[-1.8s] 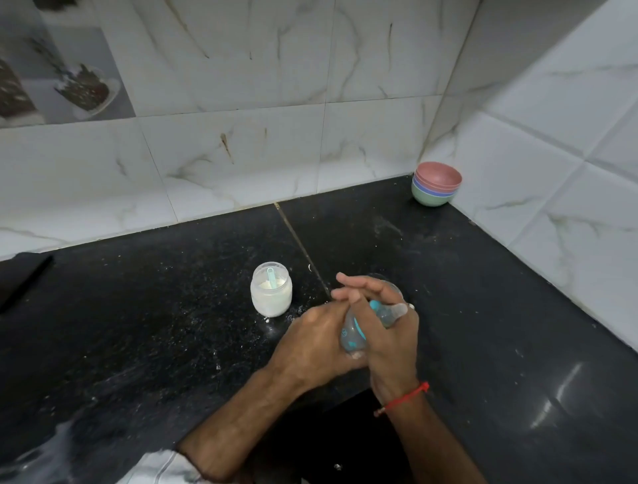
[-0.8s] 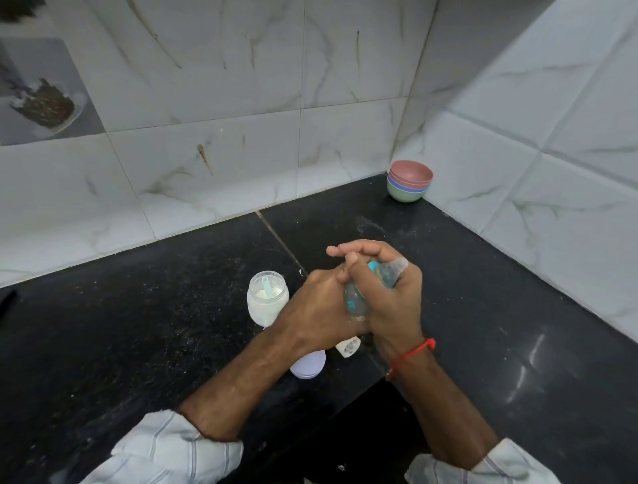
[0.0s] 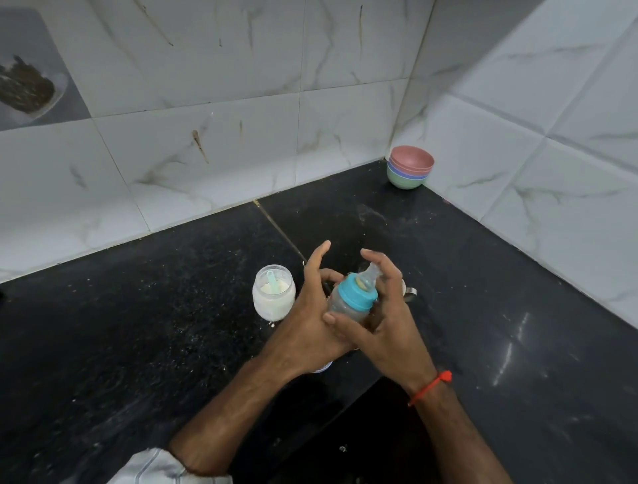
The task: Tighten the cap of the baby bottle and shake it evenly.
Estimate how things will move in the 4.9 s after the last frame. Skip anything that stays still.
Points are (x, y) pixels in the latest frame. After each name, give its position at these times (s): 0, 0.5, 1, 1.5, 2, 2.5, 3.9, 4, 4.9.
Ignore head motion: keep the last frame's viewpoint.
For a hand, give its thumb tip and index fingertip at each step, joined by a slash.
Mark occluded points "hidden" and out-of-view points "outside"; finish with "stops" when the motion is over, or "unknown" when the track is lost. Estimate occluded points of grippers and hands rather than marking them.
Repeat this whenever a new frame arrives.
baby bottle with blue collar: (351, 300) (390, 312) (425, 286) (458, 282) (435, 305) (469, 278) (432, 296) (450, 278) (446, 279)
left hand: (371, 333)/(326, 243) (322, 302)/(302, 248) (345, 301)/(343, 265) (361, 304)/(360, 273) (363, 305)/(363, 273) (363, 301)/(363, 272) stops
right hand: (329, 315)/(363, 251) (409, 288)/(423, 258) (449, 267)/(457, 248) (487, 264)/(484, 250) (449, 287)/(463, 255) (489, 270)/(492, 259) (453, 283)/(463, 253) (466, 272)/(473, 254) (468, 271)/(473, 253)

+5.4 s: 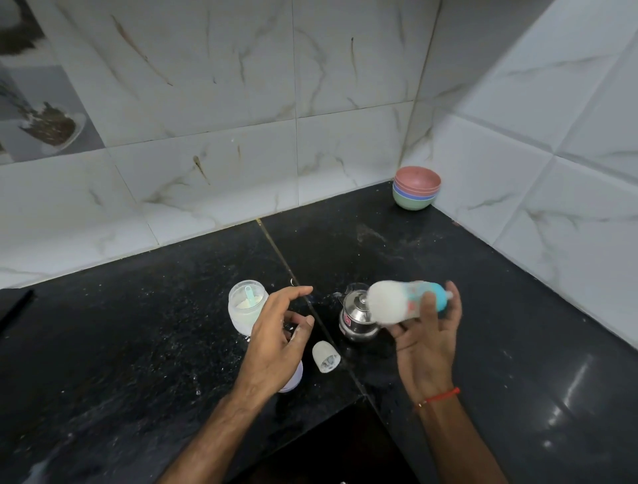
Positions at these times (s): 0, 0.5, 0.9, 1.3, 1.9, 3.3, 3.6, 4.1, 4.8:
baby bottle with blue collar: (406, 301) (377, 316) (419, 297) (384, 317) (401, 307) (412, 300) (408, 304) (387, 323) (423, 301)
right hand: (416, 298)/(437, 278) (383, 310)/(415, 272) (433, 295)/(443, 285) (402, 306)/(424, 280) (417, 300)/(438, 281) (425, 297)/(440, 277) (419, 301)/(443, 280) (398, 306)/(425, 283) (439, 300)/(450, 290)

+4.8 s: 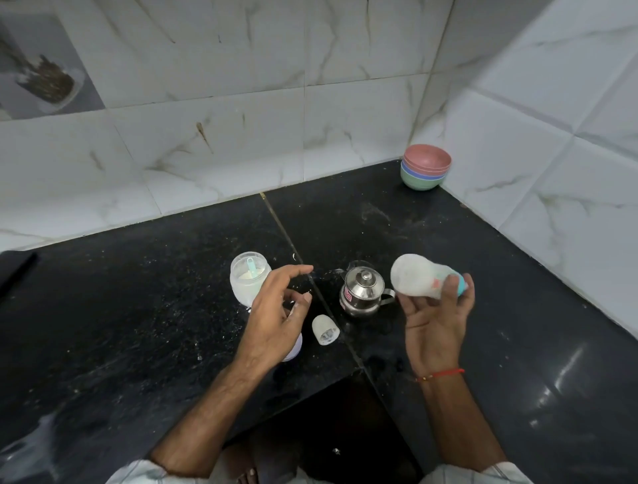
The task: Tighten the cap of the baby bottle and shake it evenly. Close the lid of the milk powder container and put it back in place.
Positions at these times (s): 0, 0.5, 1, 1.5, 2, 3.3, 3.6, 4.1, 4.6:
baby bottle with blue collar: (426, 278) (386, 297) (379, 311) (432, 278) (348, 258) (326, 254) stops
clear milk powder jar: (249, 278) (249, 278) (249, 278) (249, 278) (249, 278) (250, 278) (252, 276) (269, 305) (272, 315)
round lavender jar lid: (294, 348) (294, 348) (294, 348) (294, 348) (294, 348) (269, 340) (275, 323) (259, 282) (270, 304)
left hand: (307, 296)/(312, 270) (308, 294)/(314, 268) (309, 296)/(315, 270) (306, 296)/(312, 270) (281, 299)/(285, 274) (255, 302)/(219, 258) (269, 296)/(237, 258) (282, 329)/(261, 279) (275, 346)/(272, 284)
right hand: (442, 277)/(453, 268) (405, 275)/(424, 254) (394, 293)/(417, 261) (445, 278)/(451, 273) (348, 261)/(378, 222) (271, 363)/(266, 322) (273, 339)/(278, 302) (270, 300)/(287, 284) (284, 329)/(266, 279)

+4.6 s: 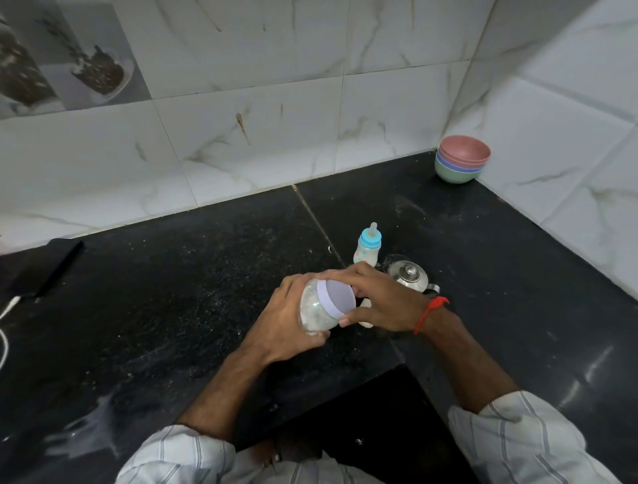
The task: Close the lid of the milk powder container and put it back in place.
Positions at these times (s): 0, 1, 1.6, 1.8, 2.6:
clear milk powder jar: (319, 307) (335, 319) (330, 321) (334, 319) (309, 278)
round lavender jar lid: (337, 297) (365, 307) (356, 310) (357, 309) (315, 261)
left hand: (324, 338)/(320, 277) (351, 349)/(341, 283) (350, 352)/(339, 284) (353, 347)/(342, 282) (333, 297)/(293, 257)
right hand: (337, 322)/(318, 271) (336, 314)/(339, 278) (330, 317)/(337, 274) (335, 309)/(340, 275) (368, 268)/(366, 262)

